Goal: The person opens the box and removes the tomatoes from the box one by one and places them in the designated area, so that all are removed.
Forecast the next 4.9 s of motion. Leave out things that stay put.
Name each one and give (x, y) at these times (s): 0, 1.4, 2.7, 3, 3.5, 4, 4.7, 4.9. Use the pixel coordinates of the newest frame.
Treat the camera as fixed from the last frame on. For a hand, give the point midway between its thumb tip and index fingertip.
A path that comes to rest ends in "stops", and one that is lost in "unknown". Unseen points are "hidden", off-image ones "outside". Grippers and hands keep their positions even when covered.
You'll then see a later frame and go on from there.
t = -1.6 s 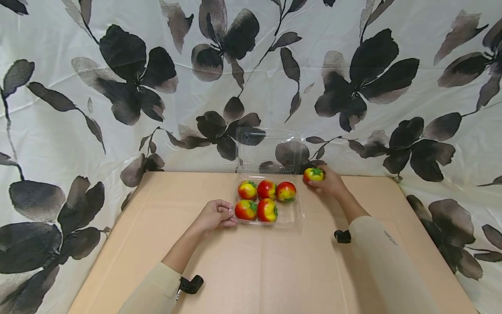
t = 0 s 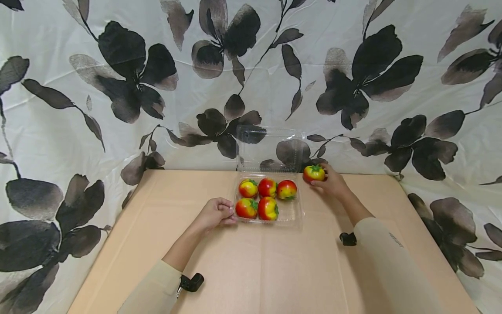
right hand: (316, 173) (312, 181) (282, 190) (281, 191) (281, 193) stops

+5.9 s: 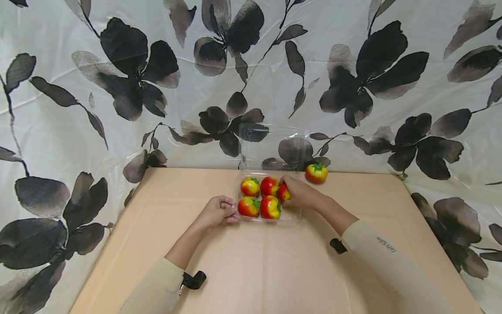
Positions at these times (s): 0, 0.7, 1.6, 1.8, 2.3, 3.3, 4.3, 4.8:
red and yellow tomato: (284, 192) (290, 185) (299, 183) (303, 183) (316, 187) (342, 186) (347, 178) (344, 176)
right hand: (281, 195) (284, 188) (296, 184) (300, 184) (311, 187) (341, 186) (345, 177) (344, 175)

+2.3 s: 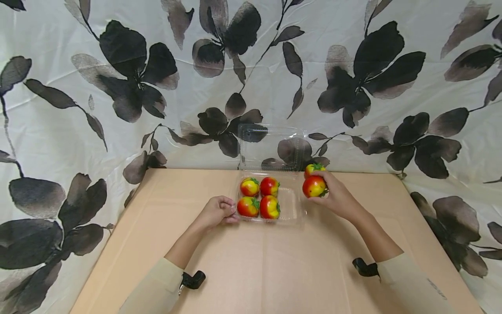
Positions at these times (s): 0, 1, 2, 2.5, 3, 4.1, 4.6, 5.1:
red and yellow tomato: (315, 187) (341, 186) (346, 178) (343, 176) stops
right hand: (310, 187) (340, 186) (344, 177) (343, 175) stops

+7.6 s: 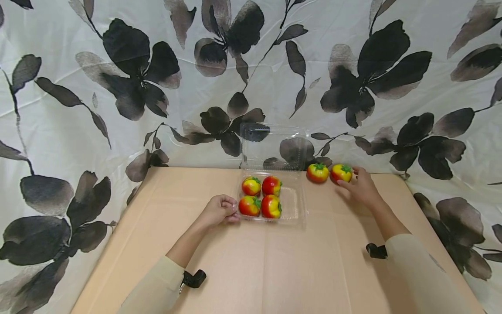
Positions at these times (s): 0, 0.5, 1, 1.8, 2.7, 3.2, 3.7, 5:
right hand: (346, 174) (339, 175) (322, 180) (292, 185) (275, 183) (271, 184) stops

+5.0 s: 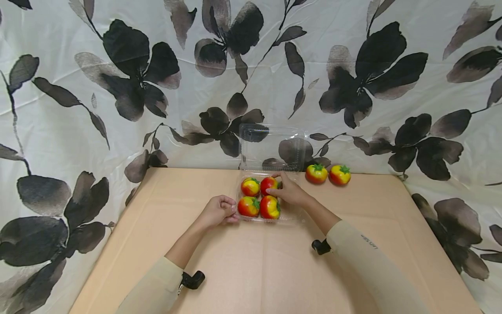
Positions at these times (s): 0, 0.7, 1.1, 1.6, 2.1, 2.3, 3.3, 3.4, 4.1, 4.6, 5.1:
red and yellow tomato: (271, 186) (273, 183) (275, 179) (279, 175) (289, 175) (295, 177) (328, 185) (331, 185) (352, 180) (362, 176) (366, 173)
right hand: (269, 184) (272, 180) (275, 176) (277, 173) (286, 174) (292, 175) (325, 182) (328, 183) (348, 177) (358, 173) (364, 170)

